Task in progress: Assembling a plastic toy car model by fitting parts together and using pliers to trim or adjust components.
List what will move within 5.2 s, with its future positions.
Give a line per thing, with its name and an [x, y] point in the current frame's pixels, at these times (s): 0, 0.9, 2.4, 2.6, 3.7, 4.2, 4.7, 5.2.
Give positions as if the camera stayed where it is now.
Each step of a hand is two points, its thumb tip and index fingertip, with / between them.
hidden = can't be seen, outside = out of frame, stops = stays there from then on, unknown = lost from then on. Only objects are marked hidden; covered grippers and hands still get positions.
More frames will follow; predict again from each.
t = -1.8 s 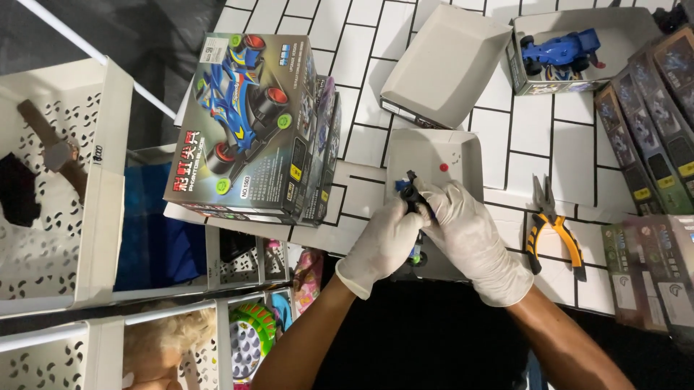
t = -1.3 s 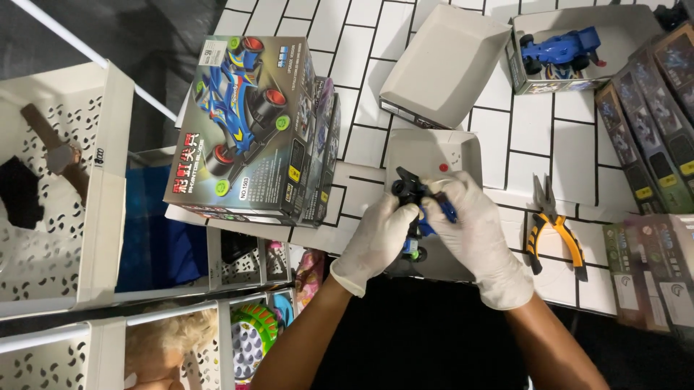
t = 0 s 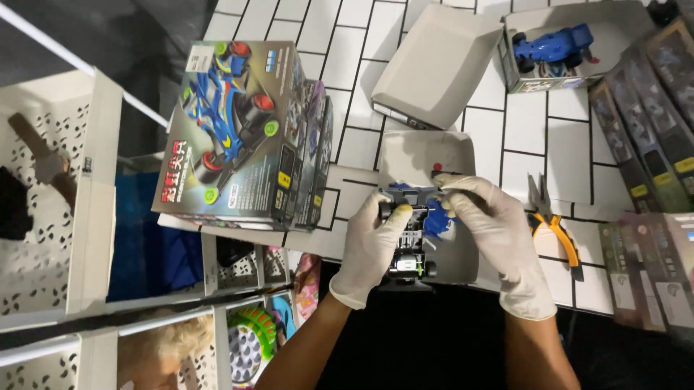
black toy car chassis: [409, 236] [429, 225] [439, 211] [432, 200] [437, 223] [435, 216] [431, 222] [428, 224]
small black wheel: hidden [412, 259] hidden hidden [425, 256] hidden hidden hidden
left hand: [410, 207]/[407, 200] [424, 201]/[418, 194] [431, 196]/[430, 188] [428, 195]/[421, 189] [427, 199]/[421, 205] [421, 198]/[417, 204] stops
right hand: [445, 195]/[438, 186] [424, 210]/[434, 199] [419, 212]/[438, 197] [442, 198]/[466, 188] [442, 196]/[452, 200] [458, 205]/[454, 206] [441, 195]/[450, 211] [465, 213]/[468, 202]

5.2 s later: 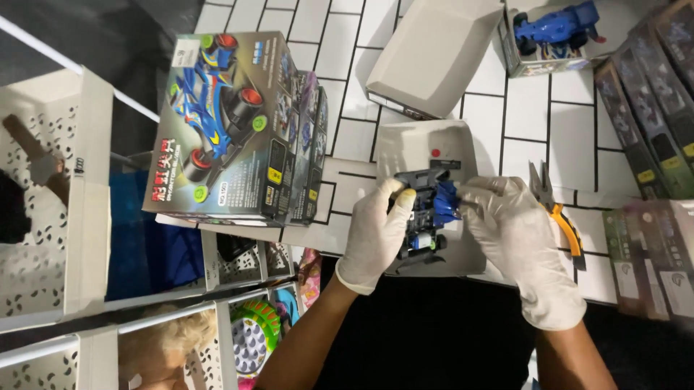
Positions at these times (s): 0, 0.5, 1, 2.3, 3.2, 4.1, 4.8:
black toy car chassis: [421, 219] [425, 210] [428, 186] [428, 186] [428, 186] [440, 203] [437, 194]
left hand: [413, 194]/[409, 196] [353, 181]/[375, 179] [394, 197]/[408, 194] [442, 242]/[443, 187] [453, 229]/[440, 229] [433, 229]/[416, 215] [419, 213]/[417, 212]
right hand: [460, 206]/[462, 194] [431, 191]/[439, 153] [403, 228]/[409, 209] [434, 239]/[439, 224] [455, 231]/[470, 232] [452, 219]/[445, 205] [436, 210]/[435, 207]

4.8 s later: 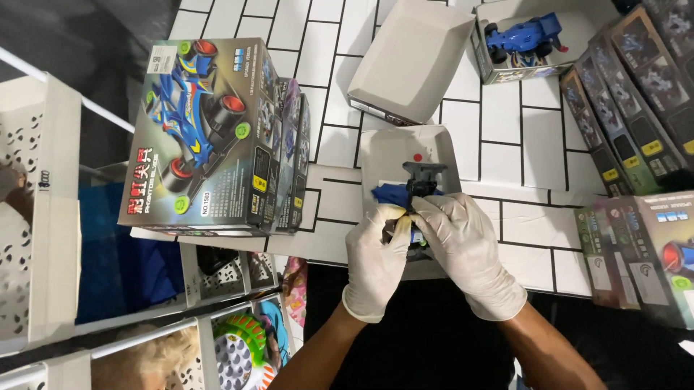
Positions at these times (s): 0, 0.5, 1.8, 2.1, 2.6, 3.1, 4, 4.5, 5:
black toy car chassis: [422, 198] [421, 201] [417, 196] [406, 198] [425, 197] [404, 190] [425, 202] [405, 200] [405, 200]
black wheel with metal axle: hidden hidden [455, 225] [476, 214] [487, 220] [497, 226] hidden hidden [450, 241]
small black wheel: hidden hidden [400, 240] [391, 236] [396, 234] [377, 232] hidden hidden hidden
left hand: [405, 217]/[403, 216] [407, 216]/[405, 214] [432, 229]/[428, 214] [424, 227]/[422, 212] [433, 232]/[423, 220] [411, 230]/[397, 219] [396, 209]/[395, 203] [392, 216]/[380, 199] [422, 224]/[410, 222]
right hand: [421, 214]/[421, 211] [421, 209]/[428, 210] [444, 223]/[452, 219] [470, 206]/[469, 203] [442, 236]/[443, 247] [462, 231]/[486, 234] [447, 168]/[454, 171] [401, 217]/[413, 190] [419, 226]/[430, 231]

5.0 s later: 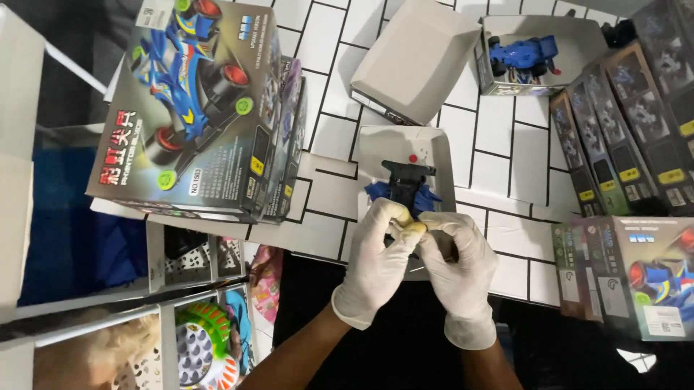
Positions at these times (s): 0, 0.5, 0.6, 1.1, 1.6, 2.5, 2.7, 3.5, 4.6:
black wheel with metal axle: [446, 245] [471, 258] [475, 255] [469, 249] [443, 232] hidden hidden [456, 270] hidden
left hand: [419, 225]/[408, 223] [451, 246]/[439, 244] [452, 246]/[444, 239] [432, 261]/[426, 264] [415, 263]/[405, 254] [355, 214]/[362, 199] [386, 236]/[399, 213] [423, 258]/[418, 253] [394, 216]/[377, 221]
right hand: [416, 227]/[427, 233] [448, 238]/[460, 236] [459, 239]/[464, 234] [459, 236]/[449, 226] [425, 243]/[410, 245] [437, 263]/[441, 226] [445, 244]/[455, 211] [427, 258]/[439, 249] [436, 247]/[437, 230]

